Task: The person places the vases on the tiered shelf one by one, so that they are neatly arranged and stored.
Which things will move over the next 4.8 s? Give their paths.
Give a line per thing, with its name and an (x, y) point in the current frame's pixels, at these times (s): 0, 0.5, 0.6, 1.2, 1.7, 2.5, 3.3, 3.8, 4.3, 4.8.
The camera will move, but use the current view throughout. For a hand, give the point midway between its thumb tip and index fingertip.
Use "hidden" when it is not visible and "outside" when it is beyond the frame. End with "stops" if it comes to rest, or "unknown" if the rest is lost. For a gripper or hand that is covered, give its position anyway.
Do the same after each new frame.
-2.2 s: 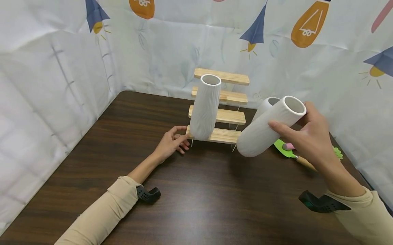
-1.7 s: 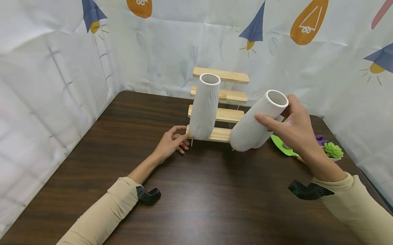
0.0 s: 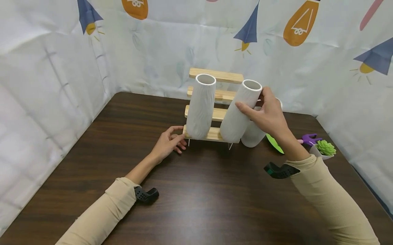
right hand: (241, 98) (240, 97) (240, 98) (242, 107) (247, 122) (261, 132) (265, 132) (260, 126) stops

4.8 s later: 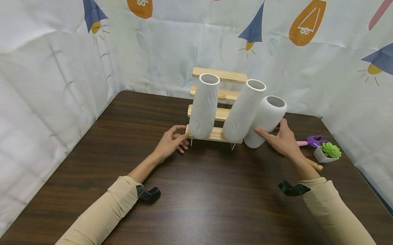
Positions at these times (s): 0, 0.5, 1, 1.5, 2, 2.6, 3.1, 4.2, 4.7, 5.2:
smooth white rounded vase: (265, 122) (265, 122) (265, 122) (265, 123) (267, 123) (272, 118) (279, 111) (295, 71) (295, 47) hidden
right hand: (263, 125) (262, 125) (261, 126) (261, 127) (263, 128) (267, 122) (270, 116) (283, 79) (281, 54) unknown

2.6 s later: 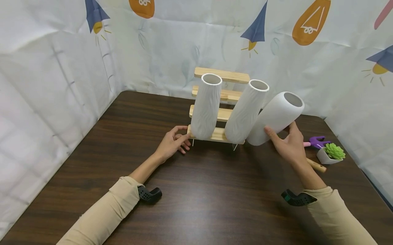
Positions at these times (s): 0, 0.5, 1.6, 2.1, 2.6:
smooth white rounded vase: (275, 118) (282, 111) (299, 71) (299, 47) hidden
right hand: (269, 123) (273, 117) (286, 79) (285, 54) unknown

